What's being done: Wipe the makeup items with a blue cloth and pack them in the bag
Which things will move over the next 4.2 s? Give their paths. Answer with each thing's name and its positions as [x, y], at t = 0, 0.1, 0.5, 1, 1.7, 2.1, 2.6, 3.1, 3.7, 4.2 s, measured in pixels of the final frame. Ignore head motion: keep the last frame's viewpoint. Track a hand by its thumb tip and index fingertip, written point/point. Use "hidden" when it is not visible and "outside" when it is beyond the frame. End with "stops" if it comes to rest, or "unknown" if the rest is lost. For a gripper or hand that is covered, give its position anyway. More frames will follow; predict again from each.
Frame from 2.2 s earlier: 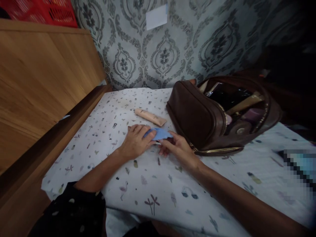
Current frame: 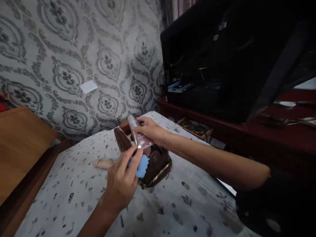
shiny rose-gold tube: [139, 134] [139, 136] [136, 137] [133, 137] [133, 136] [141, 127] [137, 123] stops
blue cloth: [142, 166] [140, 171] [141, 174] [140, 174] [140, 175] [126, 130] [135, 136] [137, 137] [139, 139] [114, 135]
left hand: [131, 163]/[144, 149] [130, 168]/[144, 155] [130, 171]/[142, 160] [129, 172]/[141, 162] [128, 173]/[140, 163] [126, 132]/[128, 130] [136, 140]/[132, 134] [131, 133]/[128, 127] [137, 140]/[142, 140] [143, 141]/[136, 136]
right hand: [131, 130]/[131, 123] [131, 133]/[131, 128] [130, 137]/[131, 135] [133, 141]/[135, 138] [134, 137]/[129, 129] [136, 121]/[138, 122] stops

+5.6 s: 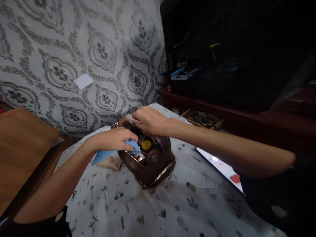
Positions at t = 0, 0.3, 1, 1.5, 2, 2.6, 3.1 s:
shiny rose-gold tube: [131, 119] [136, 131] [134, 124] [130, 112] [137, 102] [140, 100] [141, 99]
blue cloth: [115, 151] [114, 152] [116, 153] [117, 152] [120, 144] [117, 145] [117, 131]
left hand: [134, 149]/[135, 151] [134, 149]/[129, 151] [136, 149]/[126, 149] [137, 147]/[133, 147] [138, 135]/[137, 133] [136, 137]/[135, 130] [127, 127]/[124, 122]
right hand: [133, 121]/[136, 123] [138, 133]/[138, 132] [136, 127]/[136, 125] [133, 118]/[134, 111] [140, 110]/[139, 103] [143, 109]/[143, 100] [143, 108]/[143, 99]

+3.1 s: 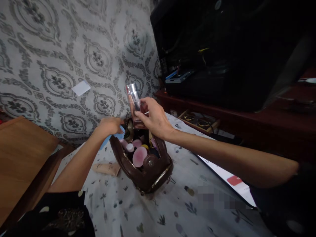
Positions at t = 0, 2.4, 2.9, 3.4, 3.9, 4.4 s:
shiny rose-gold tube: [135, 105] hidden hidden hidden hidden [136, 146]
blue cloth: [115, 136] [123, 145] [138, 151] [114, 165] stops
left hand: [123, 132]/[121, 127] [124, 136]/[130, 136] [129, 146]/[139, 147] [125, 150]/[132, 156] [126, 150]/[129, 157] [125, 149]/[128, 155]

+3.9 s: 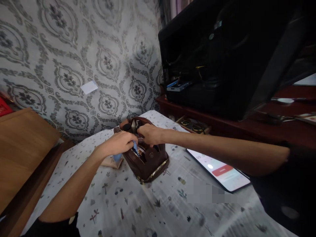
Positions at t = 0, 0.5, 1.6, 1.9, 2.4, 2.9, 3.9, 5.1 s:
shiny rose-gold tube: hidden [140, 140] [137, 152] stops
blue cloth: [120, 155] [121, 155] [108, 163] [109, 165] [99, 168] [99, 183] [96, 187] [94, 196]
beige cosmetic tube: [111, 162] [111, 162] [111, 162] [112, 169] [107, 172] [106, 181] [102, 184] [109, 196]
left hand: [131, 143]/[134, 149] [131, 142]/[133, 148] [102, 171]/[109, 158] [104, 171]/[111, 163] [100, 170]/[102, 160] [96, 169]/[98, 170] [92, 171]/[97, 171] [91, 175]/[102, 170]
right hand: [148, 141]/[143, 140] [147, 144]/[142, 144] [113, 192]/[110, 182] [112, 185]/[113, 166] [111, 179]/[112, 171] [111, 190]/[111, 178] [103, 193]/[106, 185] [101, 188]/[106, 192]

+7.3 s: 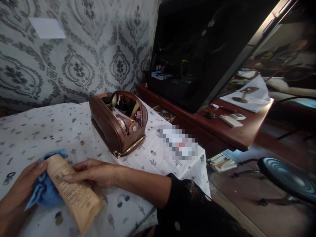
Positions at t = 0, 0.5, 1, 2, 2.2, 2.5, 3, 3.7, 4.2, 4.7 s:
blue cloth: [46, 185] [56, 190] [53, 190] [62, 155] [61, 155] [90, 168] [80, 153] [86, 158] [92, 160] [82, 178]
beige cosmetic tube: [74, 191] [72, 166] [70, 161] [80, 157] [79, 158] [73, 160] [62, 155] [67, 163] [74, 159] [83, 146]
left hand: [51, 162]/[56, 153] [70, 175]/[79, 161] [65, 171]/[79, 159] [87, 167]/[80, 159] [85, 167]/[81, 159] [74, 165]/[69, 162] [63, 165]/[64, 151] [57, 185]/[74, 163] [58, 176]/[74, 156] [76, 172]/[74, 146]
right hand: [60, 183]/[61, 180] [68, 161]/[75, 150] [82, 139]/[69, 149] [80, 145]/[77, 151] [84, 143]/[84, 148] [82, 153]/[92, 158] [81, 147]/[88, 148] [75, 150]/[79, 150] [80, 143]/[87, 149] [58, 173]/[70, 173]

